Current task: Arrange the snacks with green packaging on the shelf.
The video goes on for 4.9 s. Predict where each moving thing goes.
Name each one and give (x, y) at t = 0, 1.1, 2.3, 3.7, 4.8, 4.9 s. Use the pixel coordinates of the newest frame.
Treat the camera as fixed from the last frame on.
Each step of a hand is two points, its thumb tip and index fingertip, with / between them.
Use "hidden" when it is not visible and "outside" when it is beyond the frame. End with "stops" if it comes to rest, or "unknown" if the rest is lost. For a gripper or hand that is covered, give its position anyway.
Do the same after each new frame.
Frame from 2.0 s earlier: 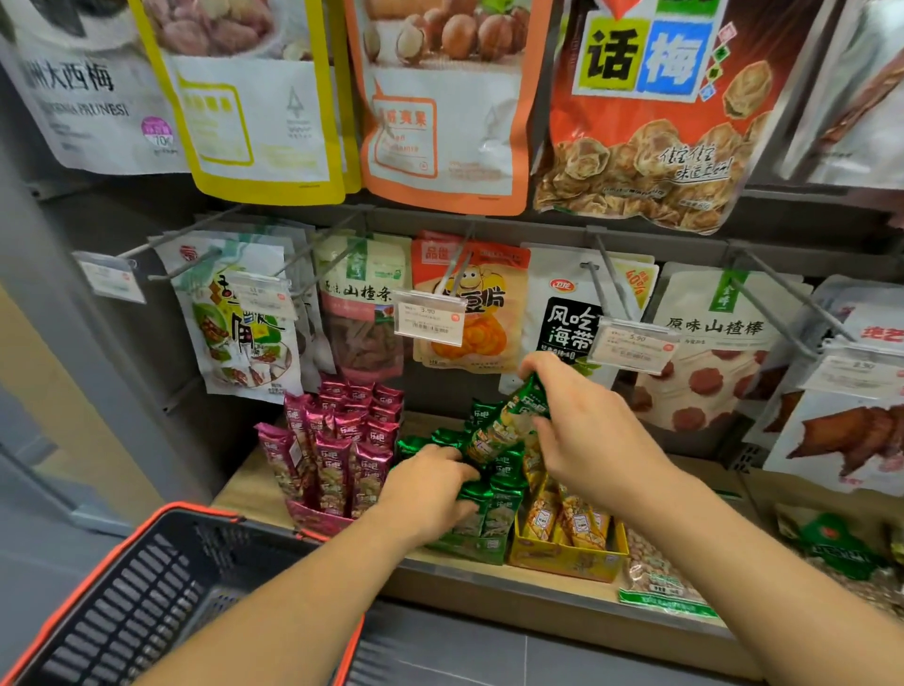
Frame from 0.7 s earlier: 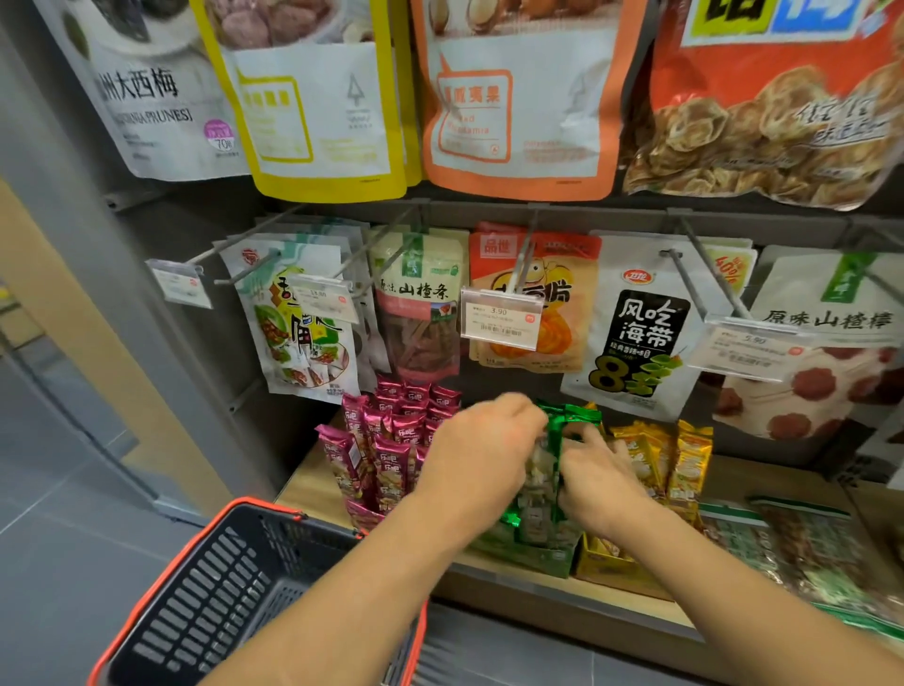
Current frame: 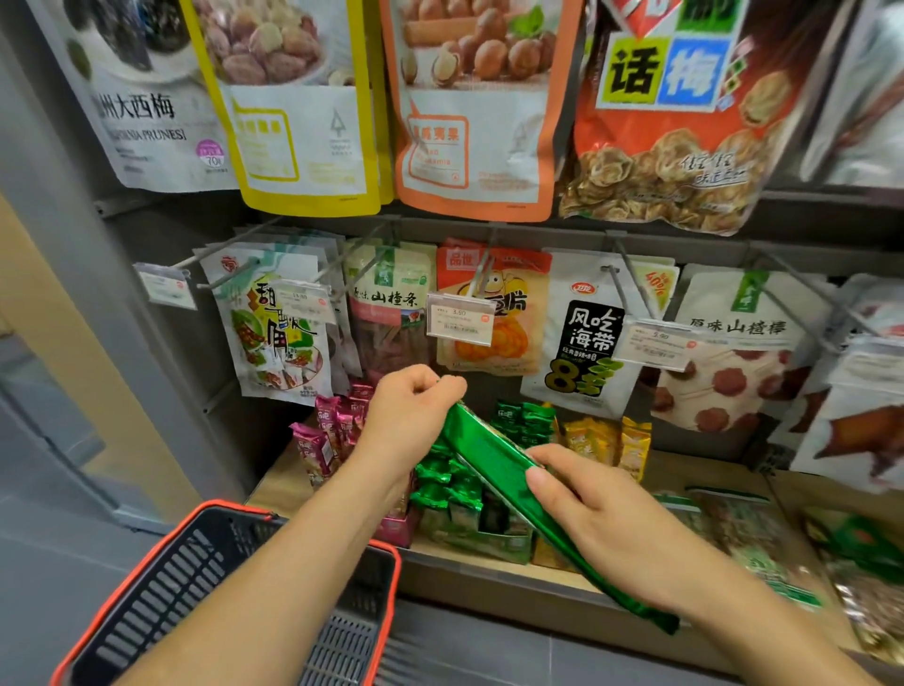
long green snack packet: (544, 509) (539, 462) (542, 496) (558, 428) (539, 421) (544, 428)
left hand: (462, 378)/(438, 403) (478, 382)/(487, 391) (567, 500)/(564, 481) (459, 390)/(477, 394) (438, 381)/(455, 369) (448, 380)/(464, 392)
right hand: (525, 470)/(504, 467) (543, 496)/(531, 439) (562, 458)/(552, 449) (649, 428)/(624, 418) (624, 461)/(613, 416) (625, 465)/(616, 411)

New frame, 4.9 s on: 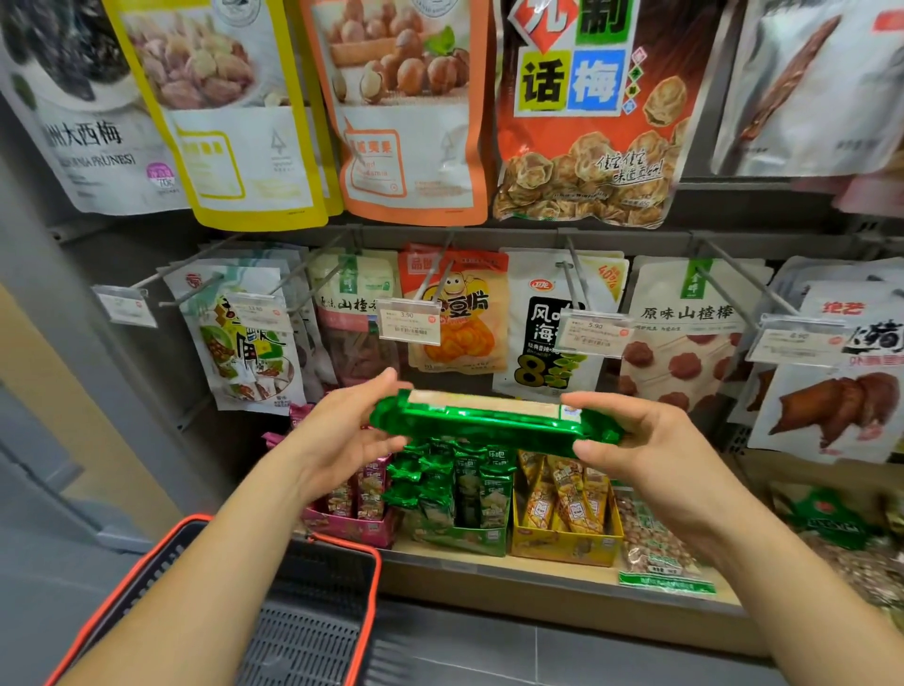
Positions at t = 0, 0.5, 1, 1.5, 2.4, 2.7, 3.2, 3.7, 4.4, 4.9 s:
long green snack packet: (494, 420) (500, 448) (476, 460) (462, 492) hidden hidden hidden hidden hidden hidden
long green snack packet: hidden hidden hidden hidden (452, 477) (490, 480) (506, 492) (417, 505) (343, 475) (347, 423)
left hand: (402, 380)/(422, 391) (416, 440)/(428, 407) (435, 507)/(437, 466) (432, 485)/(438, 457) (369, 390)/(389, 383) (403, 361)/(421, 365) (413, 410)/(427, 389) (308, 400)/(335, 414) (278, 397)/(283, 406) (274, 393)/(278, 397)
right hand: (570, 451)/(556, 400) (558, 433)/(555, 432) (486, 441)/(472, 396) (471, 472)/(445, 434) (435, 459)/(419, 472) (456, 494)/(475, 452) (474, 482)/(461, 494) (395, 497)/(388, 497) (390, 558)/(381, 467) (421, 454)/(416, 414)

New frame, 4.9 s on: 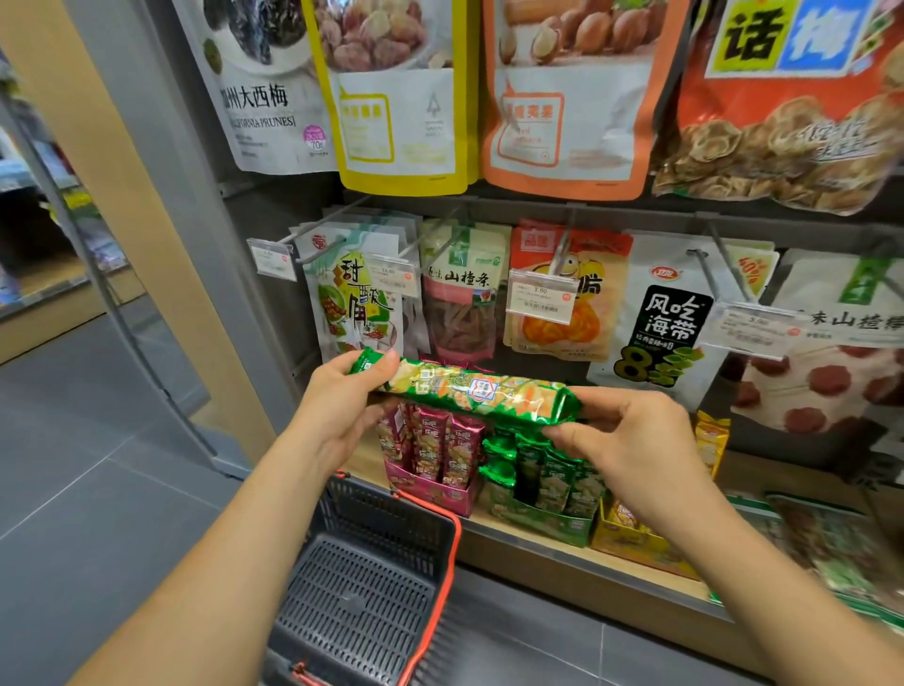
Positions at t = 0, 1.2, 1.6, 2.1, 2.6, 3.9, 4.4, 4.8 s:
long green snack packet: (466, 390) (509, 441) (532, 465) (536, 463) hidden hidden hidden hidden
long green snack packet: hidden hidden hidden hidden hidden (577, 436) (560, 439) (513, 423)
left hand: (397, 354)/(397, 358) (502, 415)/(502, 366) (526, 456)/(541, 415) (533, 446)/(545, 407) (519, 474)/(535, 454) (505, 480)/(518, 420) (569, 456)/(569, 384) (489, 380)/(464, 323)
right hand: (543, 431)/(541, 390) (580, 483)/(587, 475) (553, 426)/(537, 398) (574, 466)/(538, 405) (546, 432)/(545, 434) (621, 406)/(655, 385) (561, 419)/(591, 413) (526, 477)/(528, 412)

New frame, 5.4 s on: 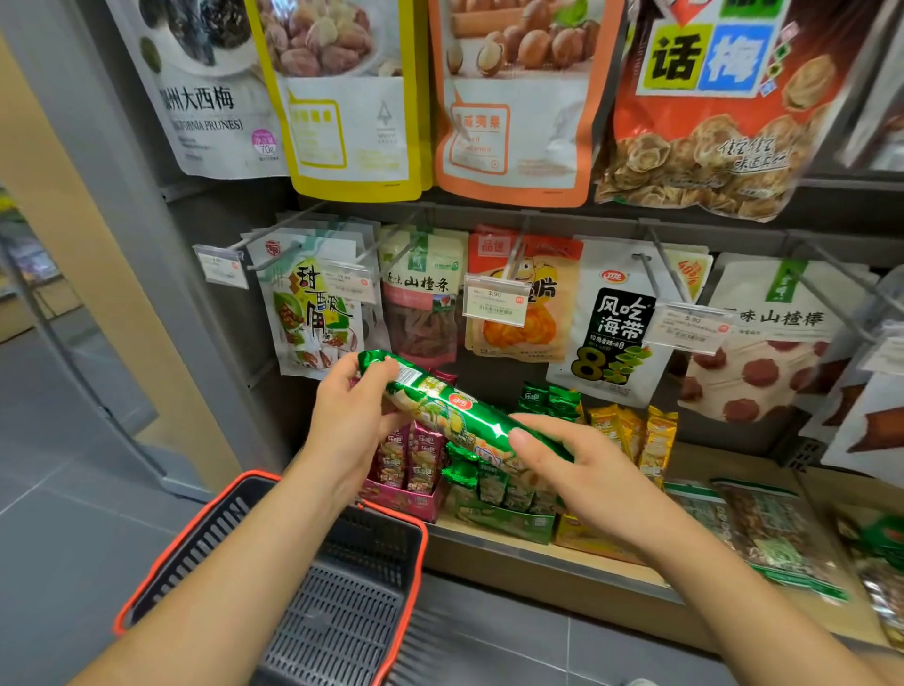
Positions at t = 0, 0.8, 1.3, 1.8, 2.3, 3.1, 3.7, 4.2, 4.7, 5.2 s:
long green snack packet: (459, 416) (493, 452) (485, 436) (529, 396) (528, 395) hidden hidden hidden hidden hidden
long green snack packet: hidden hidden hidden hidden hidden hidden (512, 389) (521, 480) (527, 489) (535, 474)
left hand: (395, 364)/(396, 368) (510, 465)/(515, 413) (469, 388)/(479, 385) (435, 391)/(450, 399) (470, 474)/(496, 435) (494, 469)/(491, 444) (490, 478)/(493, 439) (538, 460)/(553, 394) (479, 380)/(490, 376) (464, 364)/(494, 359)
right hand: (513, 434)/(491, 420) (525, 416)/(503, 446) (496, 485)/(500, 401) (594, 388)/(598, 358) (554, 369)/(542, 321) (505, 392)/(499, 381) (534, 339)/(527, 333) (590, 363)/(568, 360) (510, 399)/(474, 467) (506, 411)/(495, 453)

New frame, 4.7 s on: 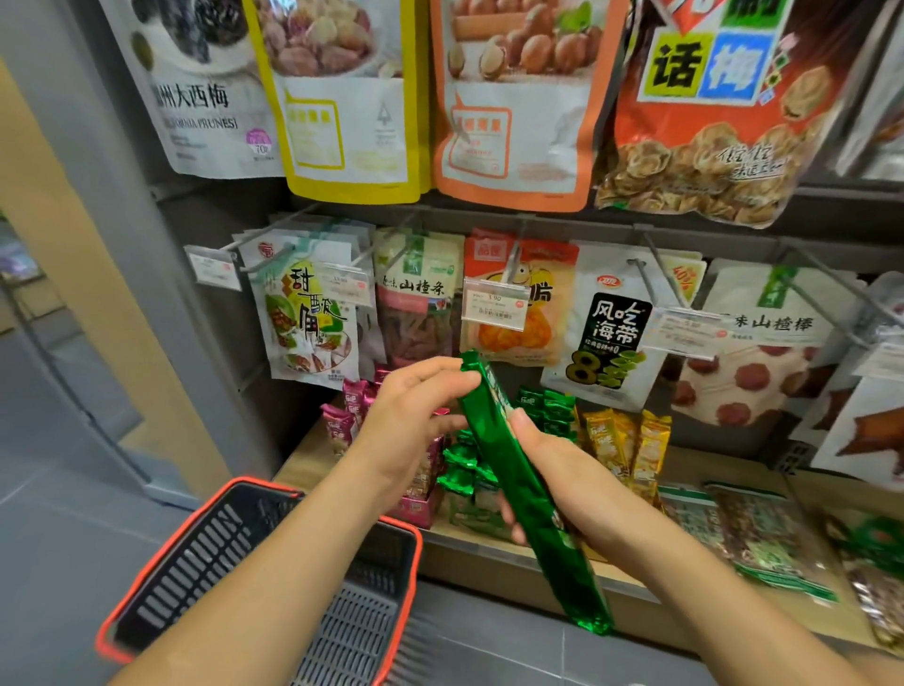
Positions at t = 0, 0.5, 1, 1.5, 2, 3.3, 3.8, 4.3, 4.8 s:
long green snack packet: (530, 495) (536, 480) (509, 468) (520, 457) (535, 440) (555, 417) (558, 426) (536, 498) (502, 563)
left hand: (480, 385)/(491, 381) (464, 369)/(495, 364) (415, 359)/(431, 358) (433, 398)/(458, 358) (512, 457)/(537, 416) (574, 487)/(555, 443) (557, 520)/(564, 475) (476, 412)/(462, 379) (496, 461)/(505, 466)
right hand: (513, 404)/(475, 473) (508, 416)/(494, 459) (486, 483)/(493, 437) (516, 408)/(495, 433) (534, 416)/(514, 428) (534, 416)/(532, 404) (540, 433)/(528, 419) (537, 518)/(502, 474) (482, 488)/(479, 433)

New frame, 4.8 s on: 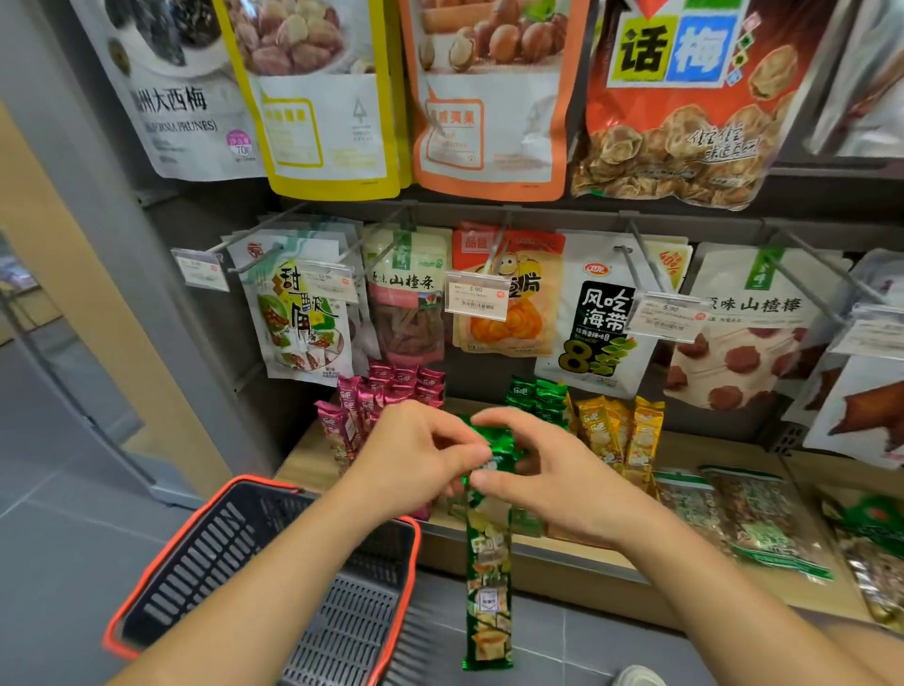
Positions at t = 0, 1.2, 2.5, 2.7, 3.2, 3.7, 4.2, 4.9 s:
long green snack packet: (489, 549) (493, 404) hidden hidden hidden hidden hidden hidden
long green snack packet: hidden hidden (434, 394) (418, 390) (396, 418) (405, 417) (432, 433) (485, 421)
left hand: (482, 450)/(490, 454) (449, 441)/(458, 426) (419, 358)/(425, 337) (376, 325)/(390, 308) (364, 339)/(375, 364) (369, 337)/(379, 349) (440, 386)/(435, 391) (477, 467)/(468, 451)
right hand: (467, 477)/(464, 423) (493, 376)/(496, 354) (444, 430)/(441, 368) (418, 422)/(425, 391) (393, 476)/(411, 432) (417, 448)/(421, 427) (444, 420)/(436, 415) (546, 341)/(529, 356)

